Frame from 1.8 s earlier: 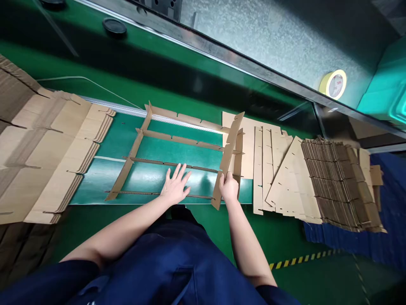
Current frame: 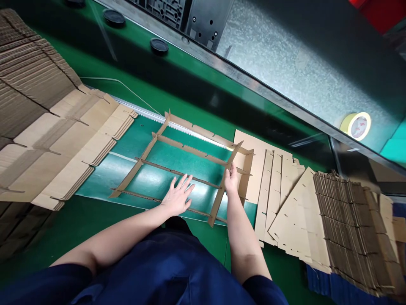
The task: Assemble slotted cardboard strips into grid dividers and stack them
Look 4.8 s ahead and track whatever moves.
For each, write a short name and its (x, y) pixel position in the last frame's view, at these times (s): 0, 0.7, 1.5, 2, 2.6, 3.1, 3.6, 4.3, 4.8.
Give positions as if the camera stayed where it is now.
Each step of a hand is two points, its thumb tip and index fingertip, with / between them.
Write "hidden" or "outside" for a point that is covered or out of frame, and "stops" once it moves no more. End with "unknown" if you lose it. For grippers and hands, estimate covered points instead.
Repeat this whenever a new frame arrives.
cardboard grid divider: (187, 169) (186, 168) (167, 178) (167, 178) (167, 178) (167, 178) (178, 170) stops
slotted cardboard strip: (225, 183) (223, 183) (221, 185) (215, 185) (195, 176) stops
slotted cardboard strip: hidden hidden hidden (84, 149) (64, 185) (199, 185) (197, 170) (194, 172) (191, 173)
left hand: (192, 200)/(196, 185) (192, 199)/(195, 185) (183, 189)/(187, 179) (87, 162)/(67, 152) (137, 199)/(147, 203) (162, 186)/(173, 175) (177, 198)/(181, 181) stops
right hand: (228, 171)/(233, 163) (235, 157)/(236, 151) (227, 158)/(232, 153) (208, 176)/(212, 167) (198, 188)/(208, 164) (214, 209)/(218, 213) (207, 180)/(207, 183) (203, 177)/(204, 180) (203, 162)/(211, 159)

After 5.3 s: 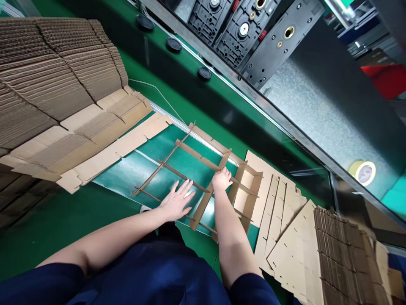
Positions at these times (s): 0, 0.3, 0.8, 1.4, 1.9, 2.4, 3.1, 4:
cardboard grid divider: (200, 182) (201, 180) (207, 188) (207, 188) (205, 188) (205, 184) stops
slotted cardboard strip: (210, 190) (211, 185) (204, 184) stops
slotted cardboard strip: hidden (119, 150) (120, 146) (171, 183) (200, 179) (201, 168) (194, 171) (194, 169)
left hand: (193, 208)/(197, 193) (203, 230)/(211, 215) (124, 158)/(118, 146) (144, 185)/(161, 187) (172, 181)/(177, 167) (171, 180)/(176, 166) (171, 180)/(177, 166) (181, 199)/(189, 185)
right hand: (222, 172)/(225, 167) (220, 169)/(226, 164) (220, 179)/(225, 172) (202, 191)/(207, 175) (196, 184)/(196, 186) (195, 178)/(196, 182) (192, 177)/(194, 178) (196, 153)/(208, 147)

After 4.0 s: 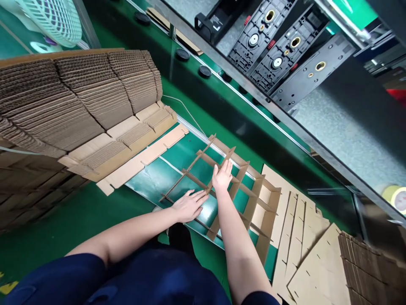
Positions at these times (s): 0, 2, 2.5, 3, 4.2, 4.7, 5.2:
cardboard grid divider: (223, 195) outside hidden outside outside outside outside

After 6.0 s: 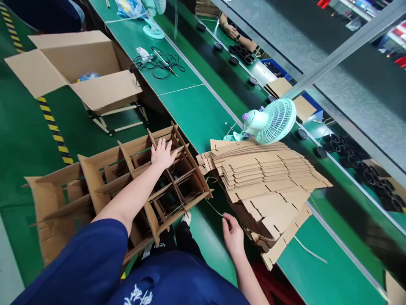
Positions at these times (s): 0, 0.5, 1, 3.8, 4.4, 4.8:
white plastic packing strap: (217, 210) (211, 199) (215, 190) outside outside outside
left hand: (176, 149)/(171, 141) (209, 199)/(215, 189) (208, 195)/(214, 190) outside unknown
right hand: (225, 220)/(222, 216) (209, 203)/(209, 204) (222, 210)/(225, 208) outside outside outside

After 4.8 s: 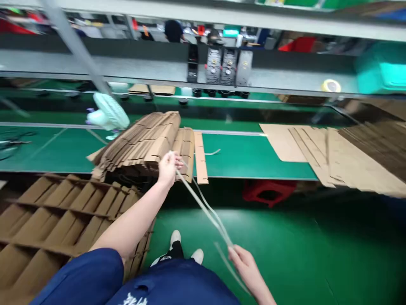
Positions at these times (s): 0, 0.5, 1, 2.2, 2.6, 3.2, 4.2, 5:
white plastic packing strap: (203, 208) (211, 228) (199, 180) (203, 164) (265, 159) (377, 209) (319, 187) (306, 179)
white plastic packing strap: (213, 152) (213, 152) (213, 152) hidden (361, 193) outside (323, 187) (309, 179)
left hand: (178, 154)/(179, 153) (212, 231)/(211, 227) (194, 179)/(195, 179) (197, 162)/(201, 161) (263, 161)/(264, 168) (374, 215)/(341, 216) (354, 187)/(336, 191) (321, 190)/(309, 194)
right hand: (229, 249)/(231, 263) (212, 227)/(217, 239) (217, 162)/(218, 165) unknown

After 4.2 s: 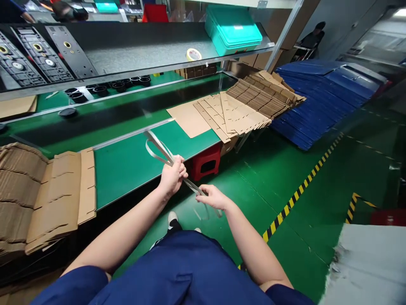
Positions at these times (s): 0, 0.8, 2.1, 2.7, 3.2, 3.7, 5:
white plastic packing strap: (174, 165) (176, 159) (185, 180) (188, 199) (192, 204) (197, 201) (209, 187)
white plastic packing strap: (174, 165) (177, 158) (186, 180) (190, 199) (194, 204) (199, 201) (212, 187)
left hand: (186, 156)/(186, 163) (185, 164)/(178, 173) (177, 186)/(174, 192) (178, 200)/(174, 200) (181, 206)/(178, 207) (186, 202)/(184, 203) (205, 190)/(201, 195)
right hand: (195, 199)/(199, 199) (219, 198)/(219, 205) unknown

